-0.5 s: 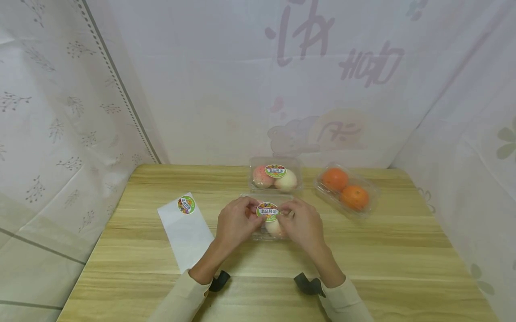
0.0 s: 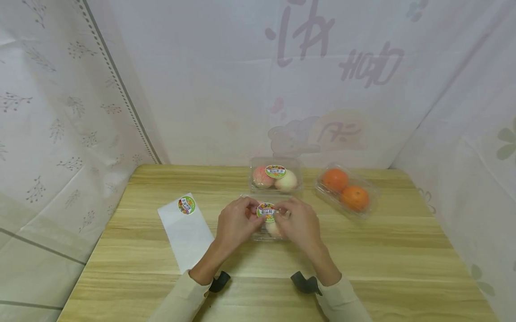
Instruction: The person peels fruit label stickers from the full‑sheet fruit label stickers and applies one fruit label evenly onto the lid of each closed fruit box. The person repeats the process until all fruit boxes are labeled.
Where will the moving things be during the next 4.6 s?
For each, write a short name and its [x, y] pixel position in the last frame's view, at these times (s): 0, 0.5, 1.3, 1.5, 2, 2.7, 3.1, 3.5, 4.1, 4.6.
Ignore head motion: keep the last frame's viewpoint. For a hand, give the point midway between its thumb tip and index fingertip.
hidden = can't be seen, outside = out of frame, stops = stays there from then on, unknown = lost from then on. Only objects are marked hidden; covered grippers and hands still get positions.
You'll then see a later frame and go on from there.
clear plastic box of peaches: [268, 222] [268, 222] [268, 222] [268, 222] [268, 222] [268, 222] [268, 219] [267, 218] [266, 217] [255, 216]
oval fruit label sticker: [267, 211] [267, 212] [267, 212] [268, 211] [268, 213] [268, 213] [268, 213] [268, 213] [266, 212] [254, 210]
left hand: [270, 214] [271, 214] [269, 216] [269, 216] [265, 219] [254, 219] [251, 222] [252, 225] [250, 225] [240, 221]
right hand: [285, 213] [279, 212] [279, 215] [284, 215] [293, 216] [303, 221] [305, 226] [304, 228] [301, 228] [289, 226]

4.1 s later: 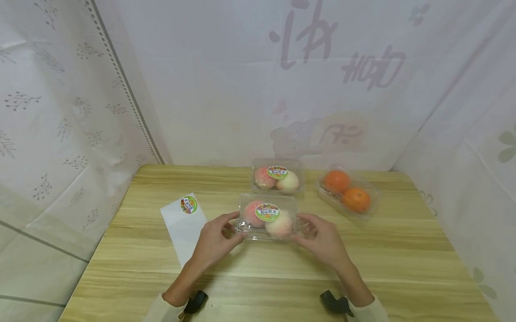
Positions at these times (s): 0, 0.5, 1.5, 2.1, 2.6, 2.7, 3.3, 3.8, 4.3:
clear plastic box of peaches: [268, 217] [257, 216] [232, 208] [222, 206] [222, 198] [222, 197] [221, 187] stops
oval fruit label sticker: [268, 212] [256, 210] [230, 202] [220, 201] [221, 193] [221, 191] [219, 181] [218, 176] [217, 176]
left hand: [252, 225] [242, 220] [220, 211] [210, 212] [208, 208] [208, 206] [208, 197] [208, 192] [206, 192]
right hand: [303, 228] [290, 226] [260, 224] [252, 218] [255, 206] [255, 204] [254, 193] [253, 193] [261, 198]

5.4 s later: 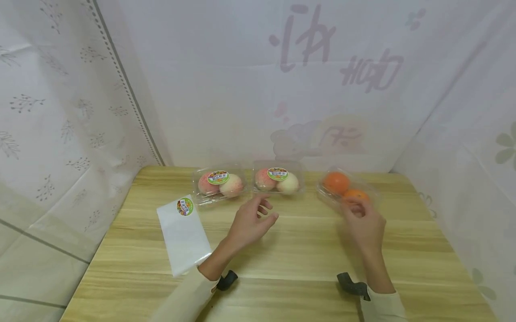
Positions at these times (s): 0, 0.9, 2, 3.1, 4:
clear plastic box of oranges: [347, 191] [346, 192] [346, 201] [337, 220] [312, 224]
left hand: [283, 206] [316, 198] [324, 200] [323, 216] [299, 223]
right hand: [354, 202] [375, 205] [381, 214] [375, 226] [348, 226]

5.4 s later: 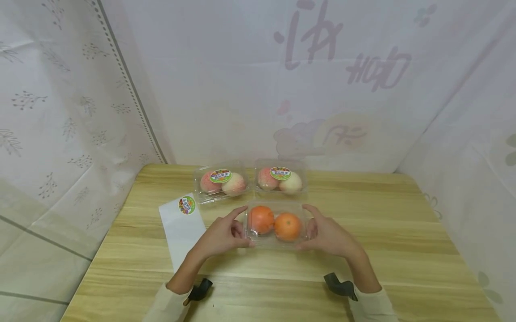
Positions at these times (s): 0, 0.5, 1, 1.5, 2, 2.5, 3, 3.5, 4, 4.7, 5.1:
white sticker backing sheet: [182, 231] [182, 231] [182, 231] [189, 234] [190, 237] [195, 246] [206, 247] [231, 238] [256, 246] stops
oval fruit label sticker: [187, 205] [187, 205] [187, 205] [187, 205] [186, 208] [195, 212] [214, 217] [241, 216] [266, 222] [271, 228] [270, 227]
left hand: [260, 225] [251, 226] [206, 215] [184, 210] [185, 214] [197, 219] [216, 221] [243, 220] [268, 224] [275, 229] [276, 229]
right hand: [309, 227] [309, 226] [310, 226] [310, 226] [310, 226] [310, 226] [311, 223] [306, 212] [286, 214] [282, 216] [281, 215]

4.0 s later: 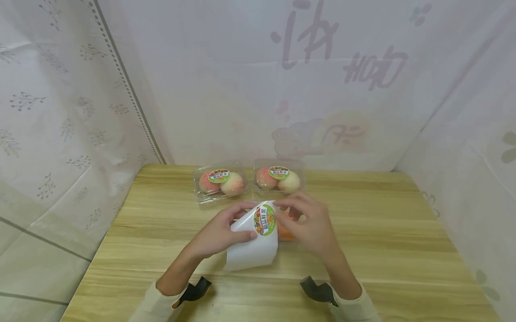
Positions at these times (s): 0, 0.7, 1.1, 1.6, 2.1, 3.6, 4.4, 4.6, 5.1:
white sticker backing sheet: [252, 241] [253, 244] [251, 242] [249, 241] [250, 241] [250, 238] [245, 234] [242, 237] [243, 239]
left hand: [266, 222] [274, 227] [274, 227] [274, 227] [274, 227] [272, 217] [260, 213] [256, 213] [249, 215]

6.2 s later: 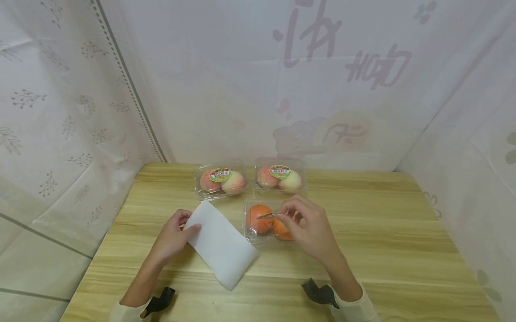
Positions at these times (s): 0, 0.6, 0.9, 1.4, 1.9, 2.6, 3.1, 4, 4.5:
white sticker backing sheet: [220, 243] [204, 237] [202, 240] [195, 233] stops
oval fruit label sticker: [268, 216] [271, 213] [276, 208] [279, 204] stops
left hand: [205, 223] [184, 221] [184, 220] [216, 214] [263, 210] [278, 206] stops
right hand: [287, 218] [293, 215] [296, 210] [301, 204] [303, 204] [303, 203] [302, 203] [298, 201] [297, 202]

